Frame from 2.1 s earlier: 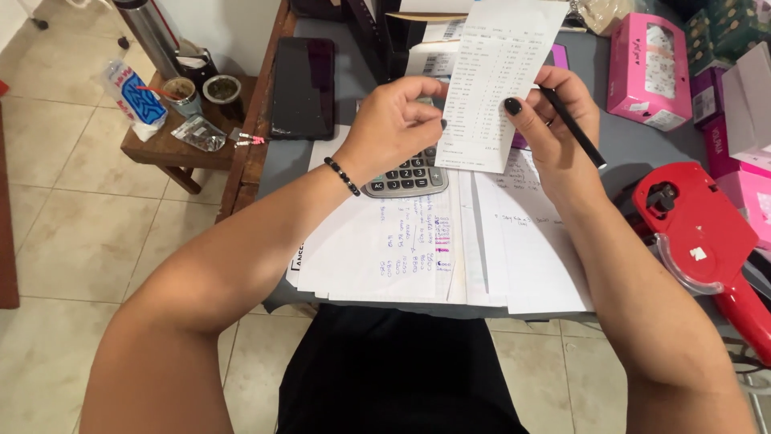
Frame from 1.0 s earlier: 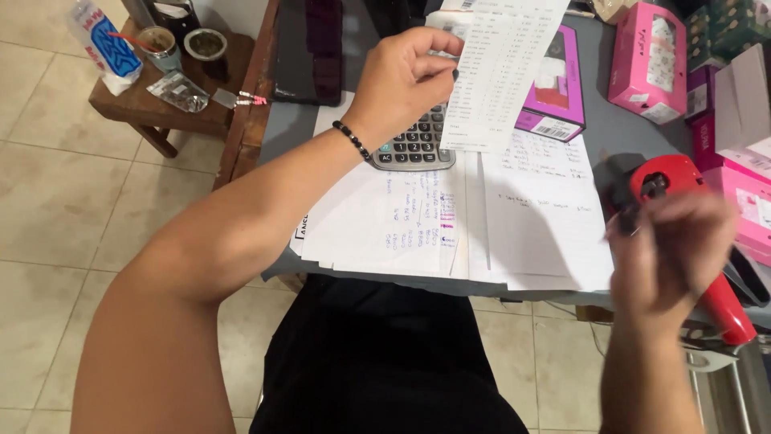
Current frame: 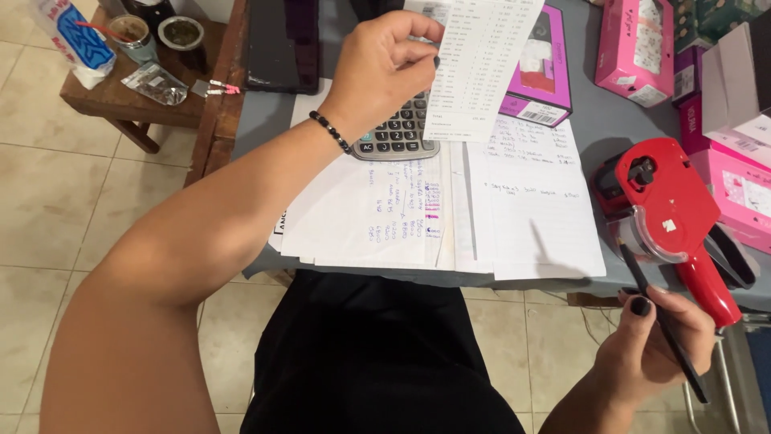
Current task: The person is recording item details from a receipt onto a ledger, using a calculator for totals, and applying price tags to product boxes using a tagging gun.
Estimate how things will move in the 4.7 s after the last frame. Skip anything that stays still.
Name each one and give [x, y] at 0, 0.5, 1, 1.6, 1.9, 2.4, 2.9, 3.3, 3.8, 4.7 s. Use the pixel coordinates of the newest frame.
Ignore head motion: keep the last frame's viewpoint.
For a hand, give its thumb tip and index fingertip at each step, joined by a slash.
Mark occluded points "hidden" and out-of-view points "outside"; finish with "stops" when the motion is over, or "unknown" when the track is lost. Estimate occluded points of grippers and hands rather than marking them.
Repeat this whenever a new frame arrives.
printed paper receipt: [479, 63] [488, 66] [388, 146] [359, 172] [371, 186] [371, 195] [377, 195] stops
black pencil: [661, 319] [649, 315] [674, 323] [595, 180] [599, 195] [622, 180] [582, 200] [582, 199] [585, 203] [596, 200]
left hand: [445, 62]/[445, 47] [444, 63]/[450, 48] [343, 164]/[349, 144] [319, 195]/[314, 165] [319, 199]/[312, 172] [320, 201]/[309, 172] [320, 203]/[309, 169] [322, 199]/[315, 178] [321, 201]/[310, 174] [323, 198]/[310, 170]
right hand: [648, 300]/[660, 296] [632, 296]/[645, 290] [658, 302]/[667, 286] [516, 182]/[506, 182] [516, 199]/[520, 199] [560, 174]/[557, 175] [512, 198]/[513, 194] [510, 200]/[512, 195] [514, 200]/[515, 197] [517, 199]/[524, 196]

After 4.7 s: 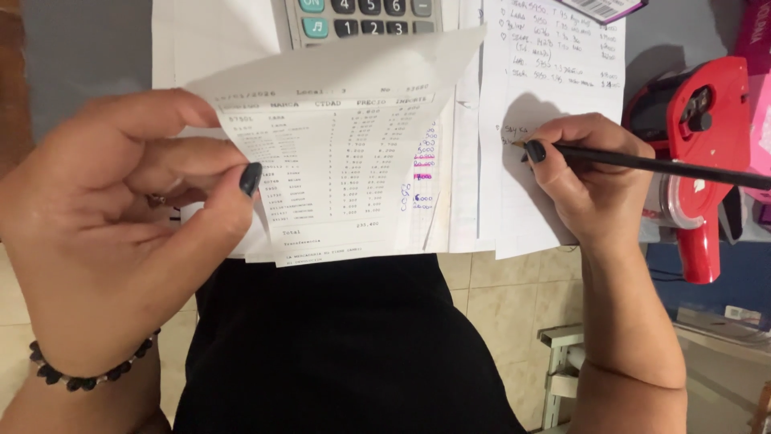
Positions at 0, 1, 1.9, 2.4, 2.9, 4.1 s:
printed paper receipt: [340, 154] [321, 143] [320, 141] [317, 146] [316, 144] [321, 134]
black pencil: [644, 164] [699, 162] [664, 167] [664, 161] [675, 160] [668, 161]
left hand: [242, 166]/[208, 117] [239, 167]/[216, 116] [239, 165]/[201, 112] [233, 165]/[205, 120] [239, 160]/[201, 108] [239, 164]/[213, 102]
right hand: [535, 144]/[542, 139] [587, 140]/[588, 141] [561, 141]/[565, 137] stops

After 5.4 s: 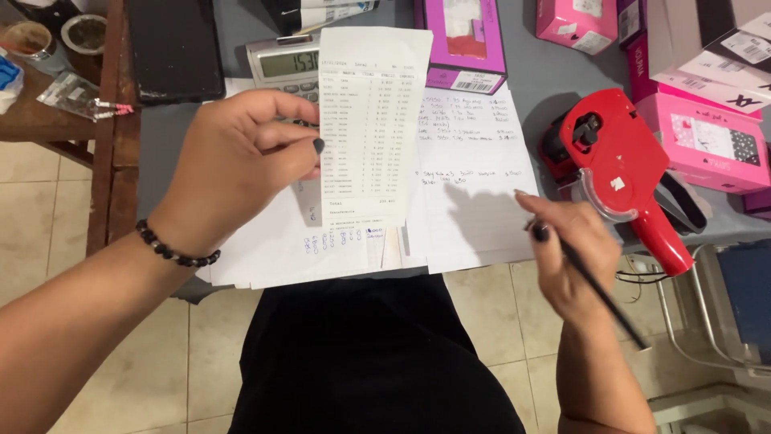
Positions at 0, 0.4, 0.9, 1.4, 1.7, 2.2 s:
printed paper receipt: [370, 128] [365, 175] [370, 217] stops
black pencil: [588, 282] [576, 149] [459, 59] [686, 139] [718, 180] [631, 140]
purple product box: [461, 39] [461, 39] [446, 49] [575, 65] [597, 57] [580, 47]
left hand: [306, 150]/[324, 129] [320, 185]/[328, 165] [338, 159]/[352, 115] [575, 49]/[655, 29] [585, 102]/[658, 15] [542, 79]/outside
right hand: [541, 227]/[524, 202] [541, 99]/[535, 75] [423, 71]/[470, 34] [655, 76]/[602, 69] [685, 106]/[642, 74] [606, 92]/[665, 64]

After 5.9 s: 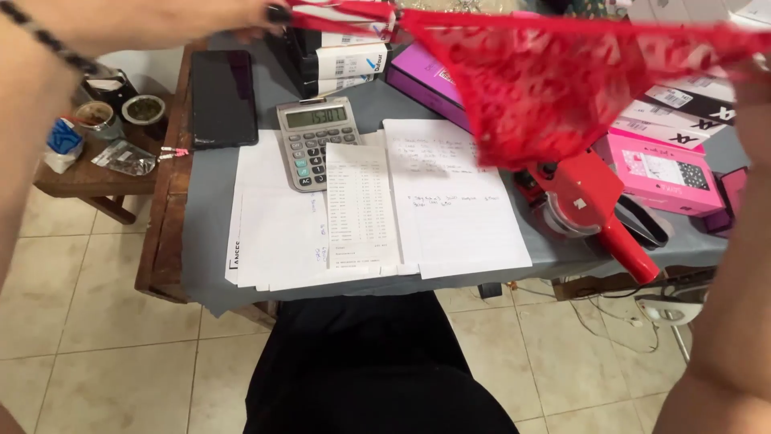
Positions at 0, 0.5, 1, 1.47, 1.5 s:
black pencil: hidden hidden [572, 181] [452, 167] [450, 168]
red lace underwear: [536, 82] [494, 130] [432, 202] stops

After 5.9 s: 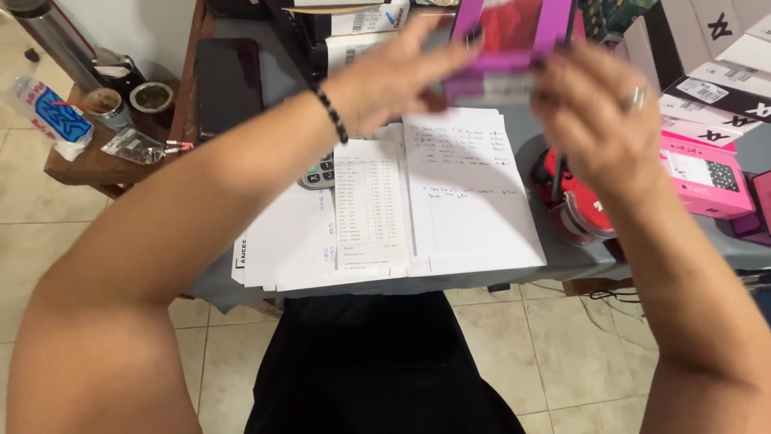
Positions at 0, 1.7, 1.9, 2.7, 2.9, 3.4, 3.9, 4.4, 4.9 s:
black pencil: [559, 175] [630, 105] [631, 107] [689, 94] [654, 88] [636, 191] [517, 260] [562, 246] [548, 194]
purple product box: [508, 42] [525, 73] [510, 71] [580, 24] [556, 17] [486, 82] [469, 122] stops
red lace underwear: [511, 24] [463, 47] hidden hidden hidden [489, 71] hidden hidden hidden
left hand: [482, 45]/[471, 23] [476, 83]/[458, 54] unknown
right hand: [537, 86]/[540, 94] [569, 91]/[590, 72] [571, 78]/[574, 77] [640, 56]/outside [602, 61]/[618, 7] [603, 141]/[591, 131] [489, 272]/[477, 223] [528, 230]/[516, 188] [483, 201]/[481, 198]

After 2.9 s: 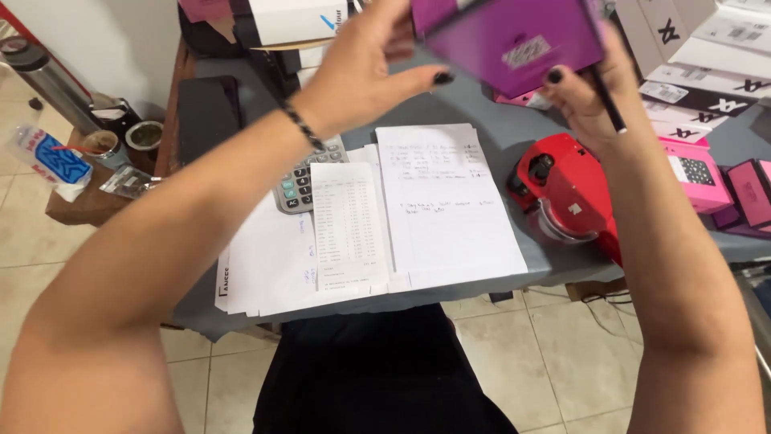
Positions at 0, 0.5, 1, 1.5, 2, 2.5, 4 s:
black pencil: [605, 96] [598, 193] [496, 267] [534, 250] [521, 202] [525, 205] [519, 209]
purple product box: [508, 39] [458, 100] [446, 138] stops
left hand: [448, 74]/[448, 3] [414, 89]/[419, 95] [440, 134]/[423, 163] [435, 270]/[458, 248] [447, 315]/[447, 245] [443, 280]/[460, 247] [438, 286]/[463, 250]
right hand: [553, 76]/[564, 26] [562, 148]/[552, 140] [470, 281]/[457, 234] [501, 238]/[490, 198] [461, 213]/[460, 210] [467, 220]/[466, 212] [461, 212]/[459, 206]

